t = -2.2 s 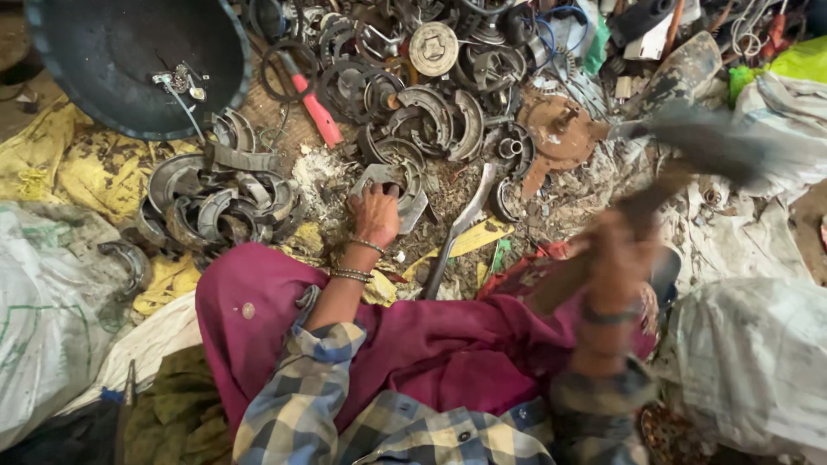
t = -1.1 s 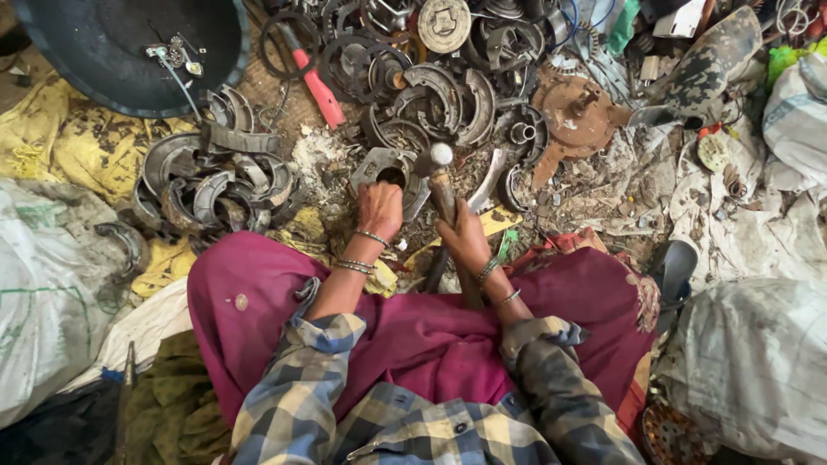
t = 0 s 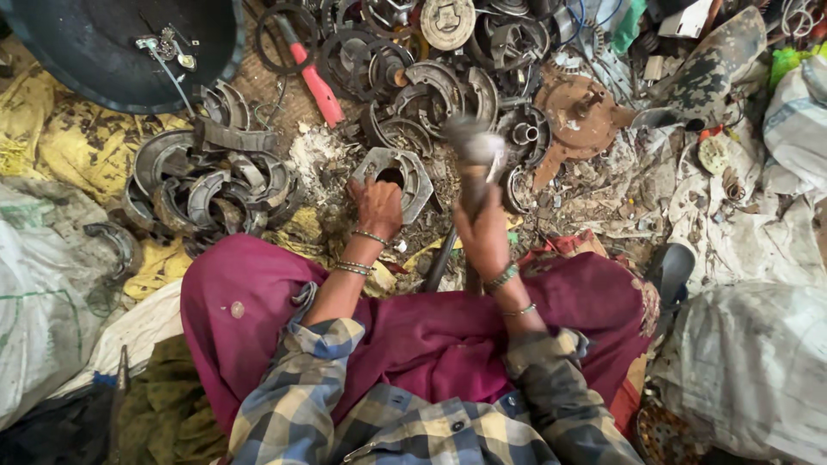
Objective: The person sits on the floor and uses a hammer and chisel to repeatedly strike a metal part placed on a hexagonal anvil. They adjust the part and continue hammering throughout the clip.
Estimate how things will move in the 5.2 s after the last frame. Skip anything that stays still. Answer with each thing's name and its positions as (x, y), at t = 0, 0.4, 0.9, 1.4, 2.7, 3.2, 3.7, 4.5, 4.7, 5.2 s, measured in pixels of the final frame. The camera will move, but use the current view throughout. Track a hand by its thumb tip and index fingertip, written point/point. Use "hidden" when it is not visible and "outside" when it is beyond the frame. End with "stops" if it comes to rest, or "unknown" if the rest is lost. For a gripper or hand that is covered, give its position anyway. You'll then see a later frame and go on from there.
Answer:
wooden-handled hammer: (474, 187) (472, 191) (457, 198) (440, 204) (460, 197) (446, 207) (496, 198) (454, 213) (484, 198) (457, 213)
curved metal brake shoe: (408, 171) (406, 167) (399, 167) (396, 166) (398, 158) (400, 162) (408, 165) (407, 162) (405, 162) (392, 165)
left hand: (390, 202)/(392, 203) (401, 201)/(398, 202) (391, 199)/(393, 203) (391, 191)/(393, 193) (397, 200)/(393, 198) (409, 207)/(399, 199) (416, 207)/(401, 198) (400, 195)/(399, 193) (407, 201)/(400, 196) (396, 194)/(393, 195)
right hand: (455, 208)/(476, 190) (455, 213)/(479, 189) (450, 216)/(470, 188) (433, 220)/(452, 193) (448, 215)/(470, 195) (440, 218)/(460, 202) (468, 213)/(489, 194) (445, 228)/(465, 212) (469, 221)/(490, 200) (445, 228)/(466, 206)

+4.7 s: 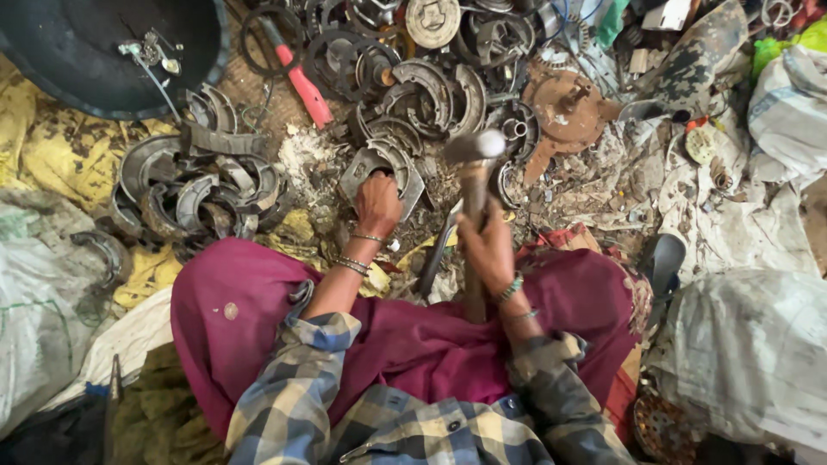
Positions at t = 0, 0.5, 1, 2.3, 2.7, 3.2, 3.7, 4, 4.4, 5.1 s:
wooden-handled hammer: (474, 194) (448, 210) (438, 211) (439, 215) (493, 206) (489, 204) (457, 220) stops
left hand: (399, 199)/(392, 194) (388, 193)/(385, 193) (402, 200)/(392, 195) (391, 191)/(390, 191) (409, 200)/(396, 192) (403, 200)/(400, 196) (399, 195)/(394, 192) (407, 176)/(400, 164) (390, 155)/(385, 157) (408, 205)/(388, 171)
right hand: (461, 217)/(481, 195) (437, 224)/(457, 202) (433, 224)/(452, 205) (435, 229)/(456, 208) (467, 223)/(492, 202) (471, 222)/(495, 200) (447, 234)/(465, 220) stops

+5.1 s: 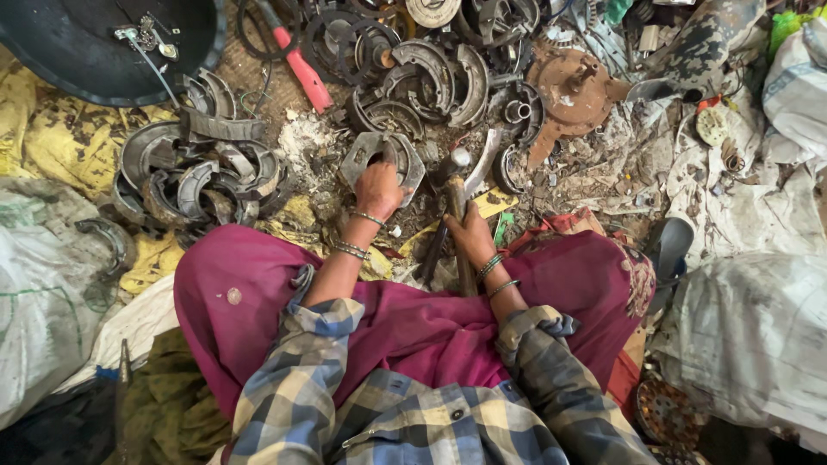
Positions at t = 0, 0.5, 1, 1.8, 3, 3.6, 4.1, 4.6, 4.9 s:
wooden-handled hammer: (456, 203) (456, 199) (448, 188) (454, 194) (443, 199) (438, 196) (502, 190) (493, 188) (448, 196)
curved metal brake shoe: (398, 150) (407, 161) (410, 162) (407, 161) (403, 156) (401, 153) (399, 147) (401, 146) (404, 152)
left hand: (409, 189)/(387, 155) (401, 195)/(393, 187) stops
right hand: (447, 216)/(465, 208) (442, 215)/(454, 205) (439, 203)/(455, 193) (441, 207)/(459, 192) (434, 208)/(457, 188) (437, 210)/(455, 193) (470, 206)/(491, 186) (471, 208)/(488, 193) (441, 211)/(461, 195)

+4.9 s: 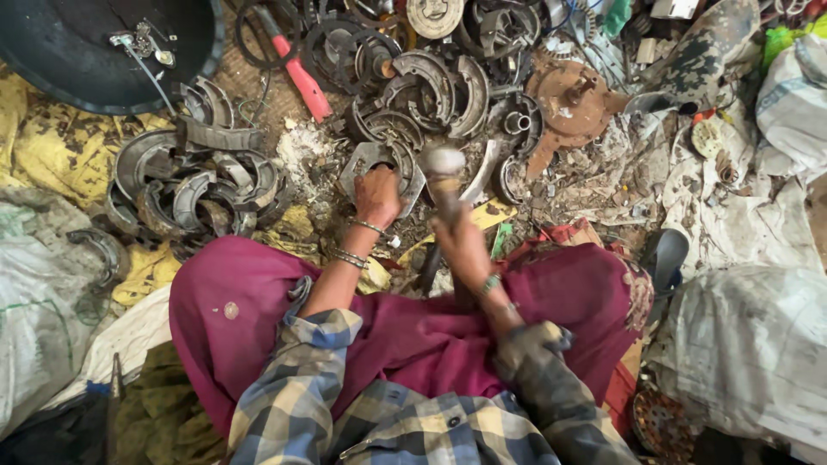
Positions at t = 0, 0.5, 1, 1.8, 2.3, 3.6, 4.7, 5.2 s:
wooden-handled hammer: (447, 204) (501, 201) (460, 196) (507, 200) (468, 195) (475, 195) (446, 211) (451, 204)
left hand: (403, 198)/(393, 190) (389, 188)/(391, 188) (410, 196)/(393, 188) (405, 198)/(395, 191) (408, 198)/(398, 187) (398, 189)/(399, 194) (396, 182)/(396, 187) (402, 187)/(400, 192)
right hand: (440, 219)/(460, 203) (470, 216)/(492, 197) (450, 215)/(469, 192) (480, 215)/(497, 201) (455, 214)/(468, 204) (463, 214)/(473, 202) (437, 223)/(454, 210) (443, 219)/(458, 205)

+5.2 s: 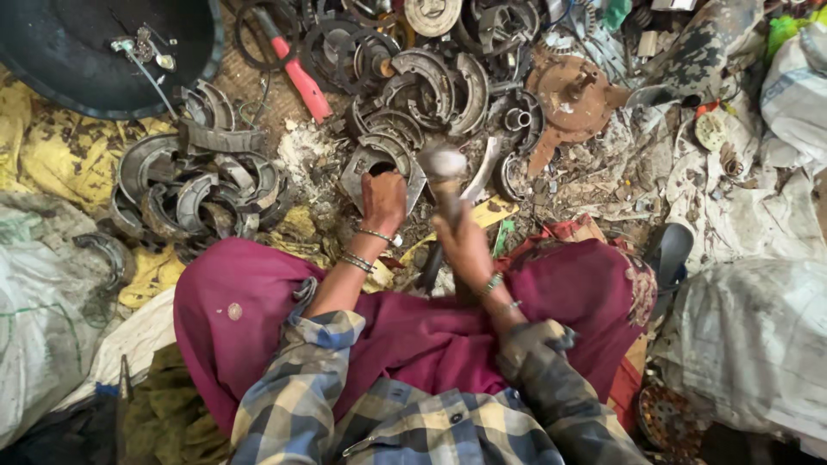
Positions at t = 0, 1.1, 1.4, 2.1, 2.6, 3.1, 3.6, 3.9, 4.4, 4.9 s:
wooden-handled hammer: (448, 204) hidden (447, 205) (541, 192) (557, 201) (523, 210) stops
long curved metal blade: (472, 194) (472, 194) (472, 194) (472, 194) (472, 194) (462, 223) (467, 217) (468, 212) (458, 183) (435, 164)
curved metal brake shoe: (393, 152) (393, 153) (390, 154) (389, 153) (384, 149) (367, 153) (371, 162) stops
left hand: (399, 189)/(398, 195) (395, 191)/(394, 194) (390, 183)/(391, 190) (415, 184)/(388, 178) (383, 168)/(375, 158) (365, 152)/(355, 150) (366, 178)/(354, 157) (370, 175)/(359, 153) (365, 175)/(360, 153) (363, 170)/(361, 157)
right hand: (440, 220)/(455, 206) (463, 213)/(479, 194) (436, 222)/(452, 207) (519, 200)/(538, 197) (507, 203)/(538, 183) (434, 226)/(463, 216) (444, 224)/(452, 228) (449, 213)/(446, 221) (435, 225)/(446, 212) (434, 229)/(446, 206)

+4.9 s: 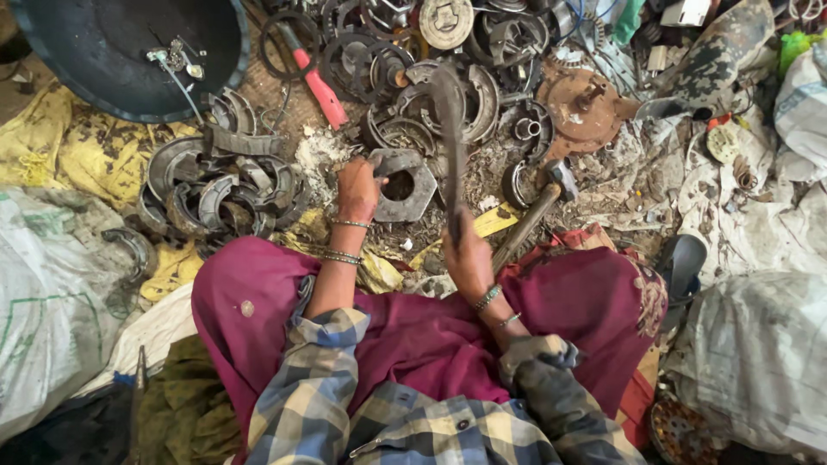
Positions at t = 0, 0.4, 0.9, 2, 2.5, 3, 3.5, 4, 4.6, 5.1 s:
long curved metal blade: (455, 161) (437, 184) (422, 177) (423, 176) (499, 164) (594, 204) (664, 205) (575, 129) (595, 122) (529, 124)
left hand: (381, 174)/(379, 161) (379, 167)/(378, 169) (378, 174)/(377, 164) (385, 181)/(381, 173) (386, 179)/(384, 172) (385, 180)/(384, 172) (385, 172)/(385, 174) (388, 168)/(386, 176) (389, 181)/(381, 181) (387, 169)/(387, 177)
right hand: (448, 233)/(461, 211) (443, 237)/(453, 212) (441, 233)/(449, 211) (450, 223)/(452, 224) (473, 214)/(485, 207) (477, 210)/(487, 203) (495, 206)/(512, 198) (483, 210)/(497, 202) (482, 208)/(496, 200) (473, 210)/(483, 207)

